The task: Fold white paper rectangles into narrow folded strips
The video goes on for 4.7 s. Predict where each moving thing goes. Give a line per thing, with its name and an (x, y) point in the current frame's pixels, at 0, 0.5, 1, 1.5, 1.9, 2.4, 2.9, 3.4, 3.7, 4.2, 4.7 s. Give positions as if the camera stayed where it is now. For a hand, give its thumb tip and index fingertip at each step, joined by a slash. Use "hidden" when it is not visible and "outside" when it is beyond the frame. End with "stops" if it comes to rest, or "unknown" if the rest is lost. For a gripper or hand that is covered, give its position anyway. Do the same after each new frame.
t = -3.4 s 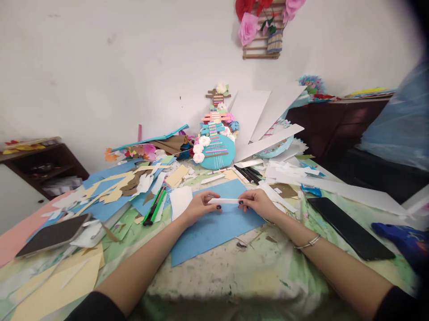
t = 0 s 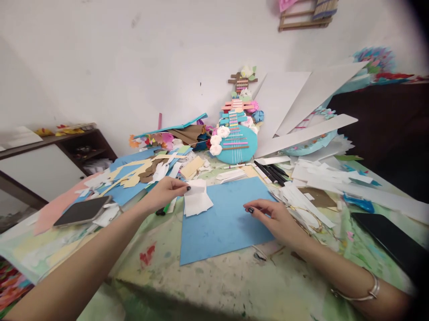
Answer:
white paper rectangle: (197, 192) (247, 197) (257, 208) (252, 199) (238, 212) (237, 217) (235, 215) stops
left hand: (191, 190)/(192, 193) (241, 192)/(249, 196) (248, 203)/(245, 198) (238, 208)/(247, 201) (231, 223)/(239, 220) (235, 237)/(240, 240) (237, 233)/(240, 234) (235, 231)/(238, 234) stops
right hand: (251, 209)/(244, 209) (251, 220)/(248, 197) (263, 202)/(260, 199) (263, 205)/(253, 200) (251, 222)/(246, 227) (253, 233)/(247, 238) (246, 229)/(244, 233) (247, 228)/(242, 232) (248, 228)/(243, 231) (249, 228)/(243, 229) (248, 228)/(240, 234)

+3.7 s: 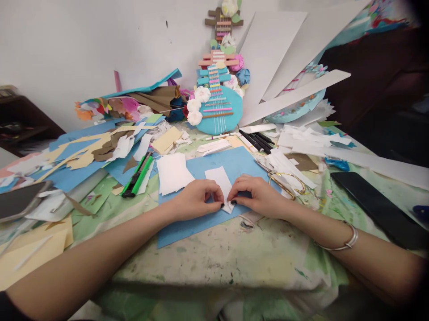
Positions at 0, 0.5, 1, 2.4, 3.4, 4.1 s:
left hand: (219, 204)/(223, 205) (218, 204)/(221, 205) (219, 205)/(221, 205) (241, 242)/(233, 208) (254, 254)/(237, 213) (253, 255)/(237, 212)
right hand: (234, 199)/(229, 203) (235, 198)/(229, 201) (234, 199)/(225, 206) (234, 199)/(227, 205) (232, 199)/(226, 201) (231, 200)/(237, 192)

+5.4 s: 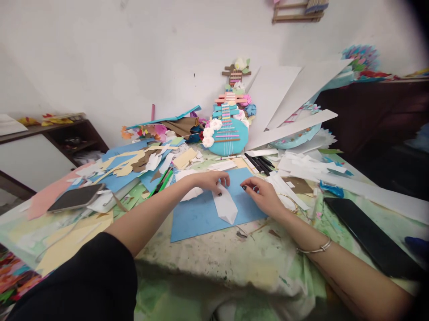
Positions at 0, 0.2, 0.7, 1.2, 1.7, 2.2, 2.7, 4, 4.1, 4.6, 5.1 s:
white paper rectangle: (225, 204) (228, 200) (233, 190) (227, 193) (229, 198) stops
left hand: (221, 194)/(228, 187) (222, 186)/(228, 179) (226, 194)/(225, 191) (219, 214)/(224, 202) (224, 211)/(227, 216) (228, 209)/(231, 207) (225, 208)/(231, 207) (214, 222)/(226, 215) (214, 222)/(226, 215) (216, 224)/(228, 217) (217, 225)/(230, 219)
right hand: (247, 188)/(242, 187) (244, 188)/(242, 185) (235, 199)/(233, 197) (236, 203)/(231, 207) (238, 210)/(234, 215) (236, 212)/(232, 215) (235, 212)/(232, 215) (236, 212)/(236, 213) stops

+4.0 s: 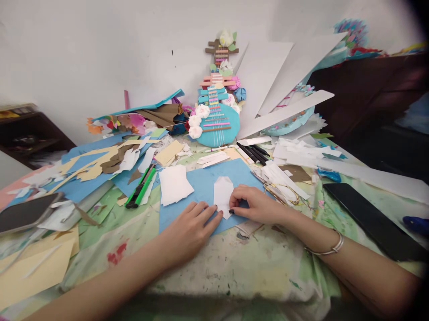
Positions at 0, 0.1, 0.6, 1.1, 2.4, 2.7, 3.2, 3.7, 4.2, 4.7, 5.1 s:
left hand: (209, 225)/(222, 216) (209, 226)/(222, 216) (212, 228)/(225, 217) (213, 229)/(227, 219) (205, 227)/(228, 217) (208, 226)/(228, 219) (209, 223)/(227, 213) (208, 225)/(228, 215) (215, 213)/(226, 207) (221, 208)/(221, 212) (222, 208)/(225, 210)

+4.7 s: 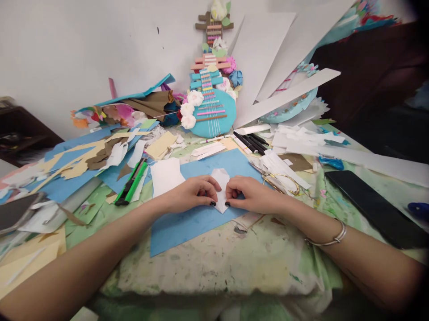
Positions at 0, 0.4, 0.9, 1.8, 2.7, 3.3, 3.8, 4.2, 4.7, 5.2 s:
left hand: (216, 202)/(216, 206) (218, 202)/(220, 204) (218, 203)/(219, 206) (218, 203)/(219, 205) (215, 203)/(217, 202) (210, 219)/(223, 212) (217, 238)/(224, 214) (229, 246)/(225, 217) (229, 239)/(223, 208) (233, 241)/(221, 208)
right hand: (230, 201)/(231, 202) (230, 201)/(230, 202) (231, 202)/(231, 203) (231, 202)/(232, 203) (228, 203)/(221, 206) (228, 203)/(221, 206) (228, 202)/(220, 205) (228, 203)/(222, 205) (230, 202)/(231, 202) (229, 201)/(232, 202)

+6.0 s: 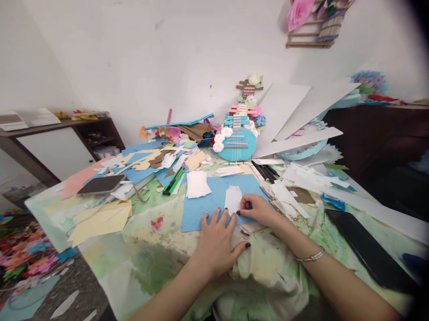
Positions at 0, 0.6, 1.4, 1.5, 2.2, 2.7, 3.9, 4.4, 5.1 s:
left hand: (247, 242)/(238, 216) (246, 243)/(239, 217) (243, 247)/(234, 217) (245, 248)/(235, 218) (224, 210)/(223, 199) (221, 194)/(225, 193) (219, 196)/(221, 200) (217, 199)/(221, 202) (220, 200)/(221, 202)
right hand: (240, 211)/(242, 211) (242, 210)/(245, 210) (241, 210)/(246, 211) (241, 210)/(245, 211) (250, 193)/(243, 194) (246, 190)/(250, 196) (248, 198)/(244, 200) (249, 200)/(246, 202) (249, 201)/(248, 202)

